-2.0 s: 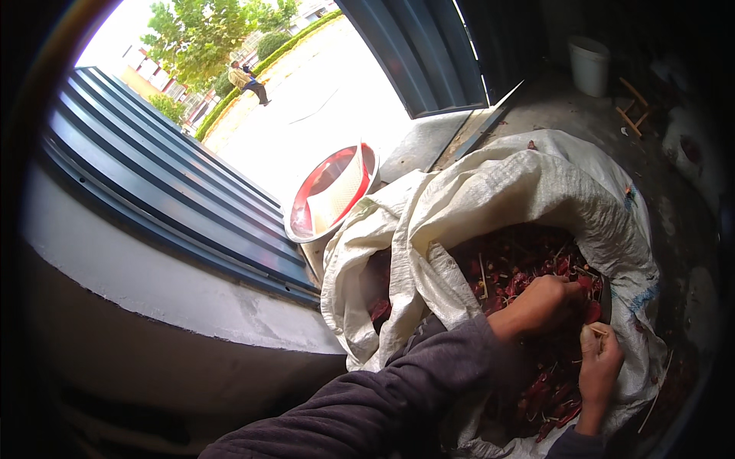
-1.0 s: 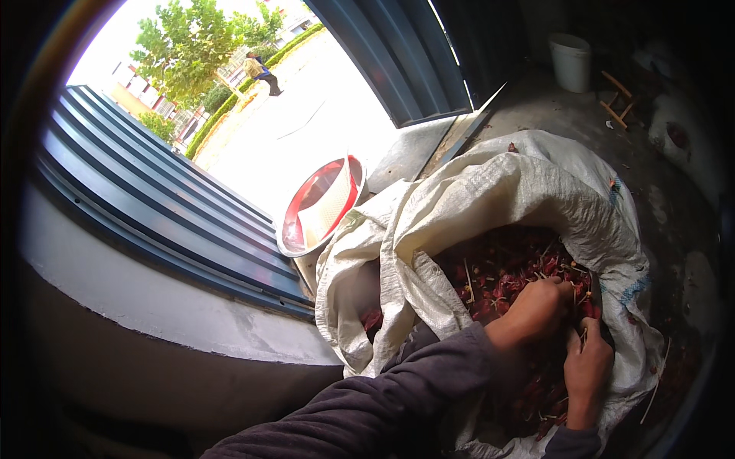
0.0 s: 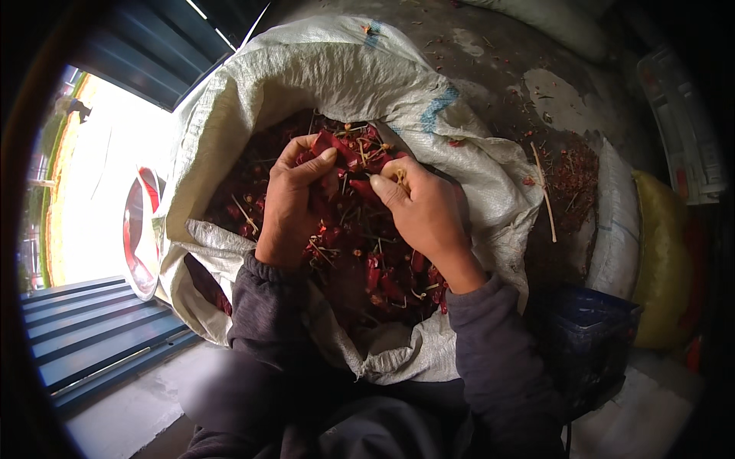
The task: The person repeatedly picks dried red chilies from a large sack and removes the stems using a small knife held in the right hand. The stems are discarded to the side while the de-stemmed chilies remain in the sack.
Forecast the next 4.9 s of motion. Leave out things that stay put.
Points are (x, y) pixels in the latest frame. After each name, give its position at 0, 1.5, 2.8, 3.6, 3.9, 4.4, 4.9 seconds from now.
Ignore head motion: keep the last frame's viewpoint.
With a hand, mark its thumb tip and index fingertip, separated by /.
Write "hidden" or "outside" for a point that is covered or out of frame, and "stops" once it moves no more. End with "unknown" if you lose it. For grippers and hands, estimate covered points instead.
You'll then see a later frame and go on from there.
handful of dried red chilies: (330, 155) (300, 150) (322, 155) (278, 144) (189, 196) hidden hidden
bunch of pale chili stems: (399, 178) hidden (371, 184) (373, 157) (403, 165) (363, 199) hidden
left hand: (331, 151)/(327, 142) (319, 145)/(309, 150) (325, 149)/(321, 143) (285, 135)/(286, 124) (199, 180)/(199, 175) (175, 268)/(163, 264) (288, 100)/(282, 91)
right hand: (375, 175)/(392, 184) (379, 197)/(379, 198) (347, 192)/(357, 197) (369, 156)/(375, 165) (381, 162)/(389, 170) (358, 195)/(371, 194) (349, 215)/(372, 214)

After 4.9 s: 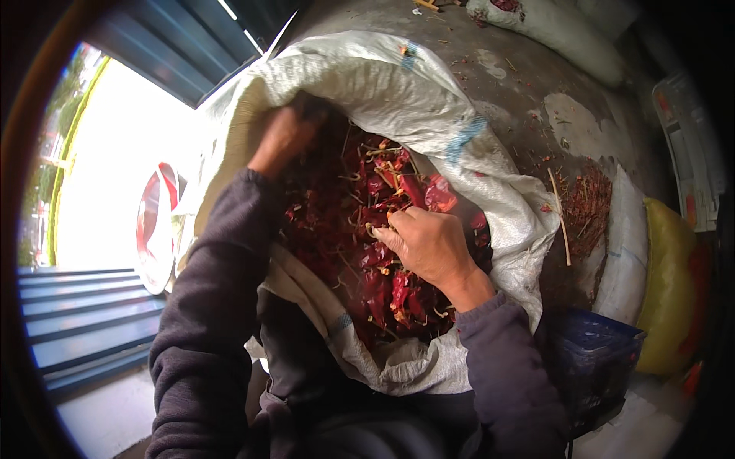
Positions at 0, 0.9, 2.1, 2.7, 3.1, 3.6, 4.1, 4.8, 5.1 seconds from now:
handful of dried red chilies: hidden hidden (403, 166) (408, 178) (415, 188) (415, 187) (405, 191) (340, 159) (383, 164)
bunch of pale chili stems: hidden hidden hidden hidden hidden (434, 170) (471, 150) (406, 185) (412, 183)
left hand: (324, 112)/(318, 103) (325, 168)/(331, 146) (414, 181)/(408, 121) (416, 198)/(425, 169) (416, 207)/(420, 186) (421, 189)/(421, 187) (406, 185)/(410, 179) (357, 147)/(357, 146) (397, 171)/(398, 146)
right hand: (380, 232)/(402, 233) (389, 210)/(410, 212) (416, 179)/(408, 192) (420, 186)/(432, 195) (430, 189)/(442, 201) (434, 167)/(432, 192) (488, 149)/(480, 171) (397, 196)/(411, 175) (420, 184)/(424, 170)

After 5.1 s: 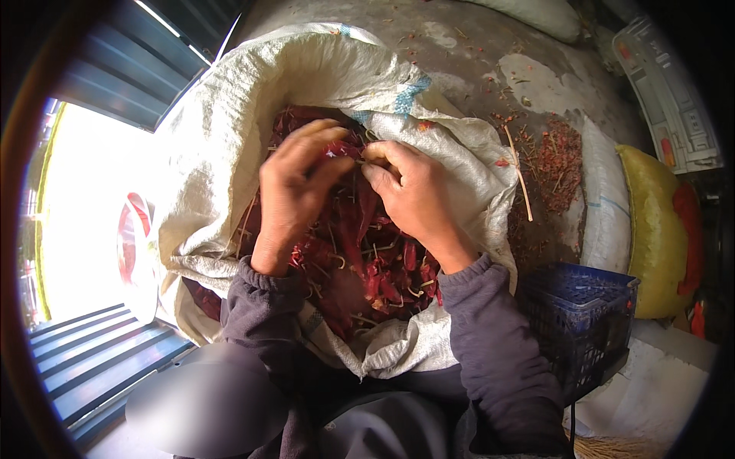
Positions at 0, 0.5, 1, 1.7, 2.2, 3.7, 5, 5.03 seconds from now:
handful of dried red chilies: (327, 154) (349, 159) (353, 164) (337, 170) (261, 167) (349, 175) hidden hidden
bunch of pale chili stems: (361, 167) (370, 161) (383, 163) (468, 105) hidden hidden hidden hidden
left hand: (343, 158)/(339, 133) (355, 175)/(352, 149) (362, 179)/(364, 156) (347, 166)/(344, 163) (253, 135)/(253, 144) (362, 188)/(366, 167) (295, 164)/(280, 151) (296, 164)/(282, 151)
right hand: (369, 167)/(371, 151) (374, 156)/(380, 159) (369, 162)/(392, 176) (486, 103)/(459, 122) (387, 200)/(381, 182) (360, 179)/(381, 183) (349, 208)/(368, 203) (348, 207)/(369, 201)

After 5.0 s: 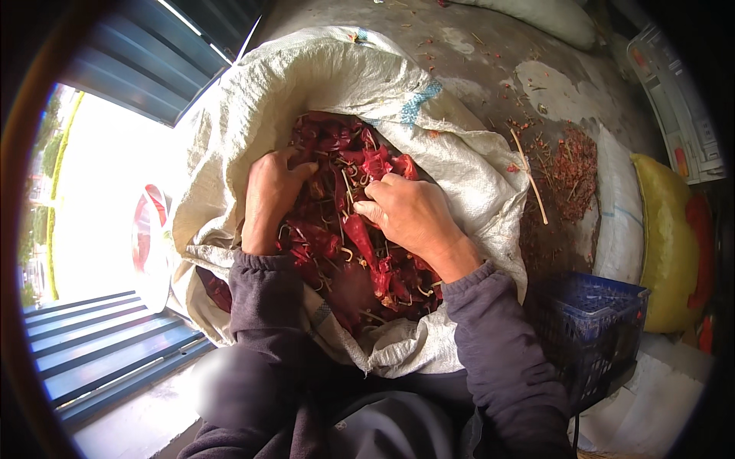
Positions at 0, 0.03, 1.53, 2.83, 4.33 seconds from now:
handful of dried red chilies: hidden hidden (367, 186) (317, 147) (297, 140)
left hand: (311, 163)/(296, 151) (311, 163)/(298, 151) (382, 195)/(383, 179) (320, 150)/(327, 132) (306, 144)/(309, 127)
right hand: (360, 207)/(380, 203) (360, 206)/(380, 201) (383, 173)/(392, 199) (427, 212)/(430, 194) (378, 246)/(375, 197)

